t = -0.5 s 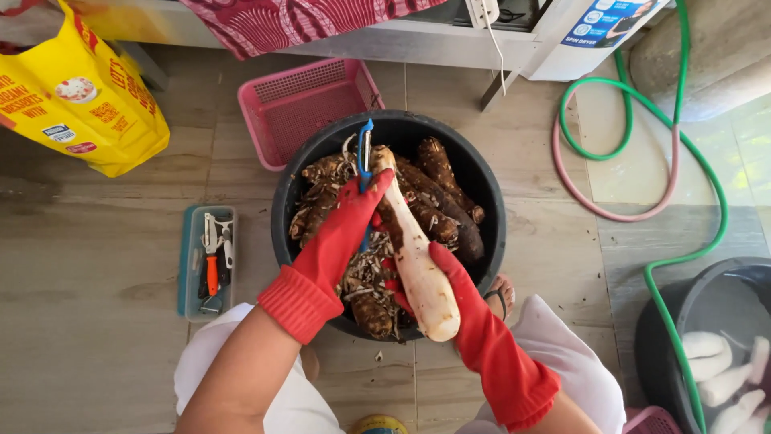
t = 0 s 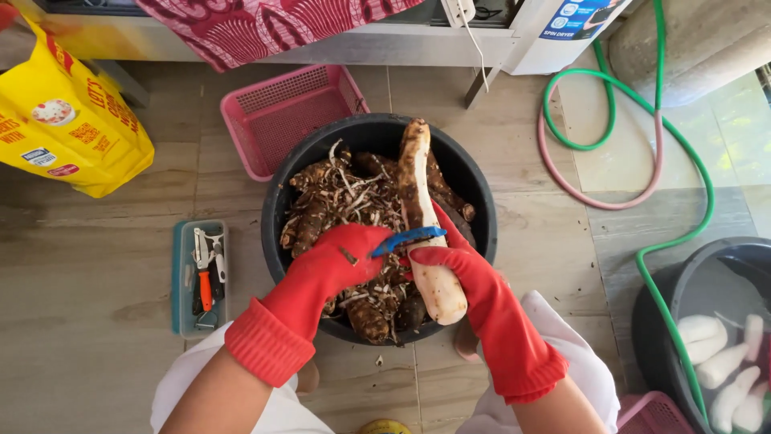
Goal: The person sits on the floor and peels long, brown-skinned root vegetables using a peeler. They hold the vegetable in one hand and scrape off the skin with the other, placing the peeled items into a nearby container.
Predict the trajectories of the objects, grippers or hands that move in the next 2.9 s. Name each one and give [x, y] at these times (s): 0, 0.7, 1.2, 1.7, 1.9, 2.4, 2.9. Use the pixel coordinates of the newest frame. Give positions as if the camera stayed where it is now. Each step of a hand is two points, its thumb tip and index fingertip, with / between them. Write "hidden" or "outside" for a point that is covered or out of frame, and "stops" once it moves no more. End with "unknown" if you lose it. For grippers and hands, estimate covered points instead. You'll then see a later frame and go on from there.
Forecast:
long, partly peeled root vegetable: [424, 227] [406, 253] [401, 261] [412, 243] [409, 249] [389, 277] [380, 277]
blue peeler: [401, 239] [375, 188] [374, 202] [395, 242] [387, 240] [350, 172] [332, 152]
left hand: [383, 254]/[390, 235] [358, 214]/[360, 198] [351, 223]/[351, 210] [372, 262]/[381, 251] [363, 255]/[369, 250] [340, 203]/[344, 203] [352, 191]/[369, 194]
right hand: [407, 255]/[422, 200] [392, 286]/[405, 224] [382, 295]/[398, 231] [403, 255]/[394, 231] [404, 267]/[403, 234] [406, 311]/[380, 257] [406, 292]/[371, 270]

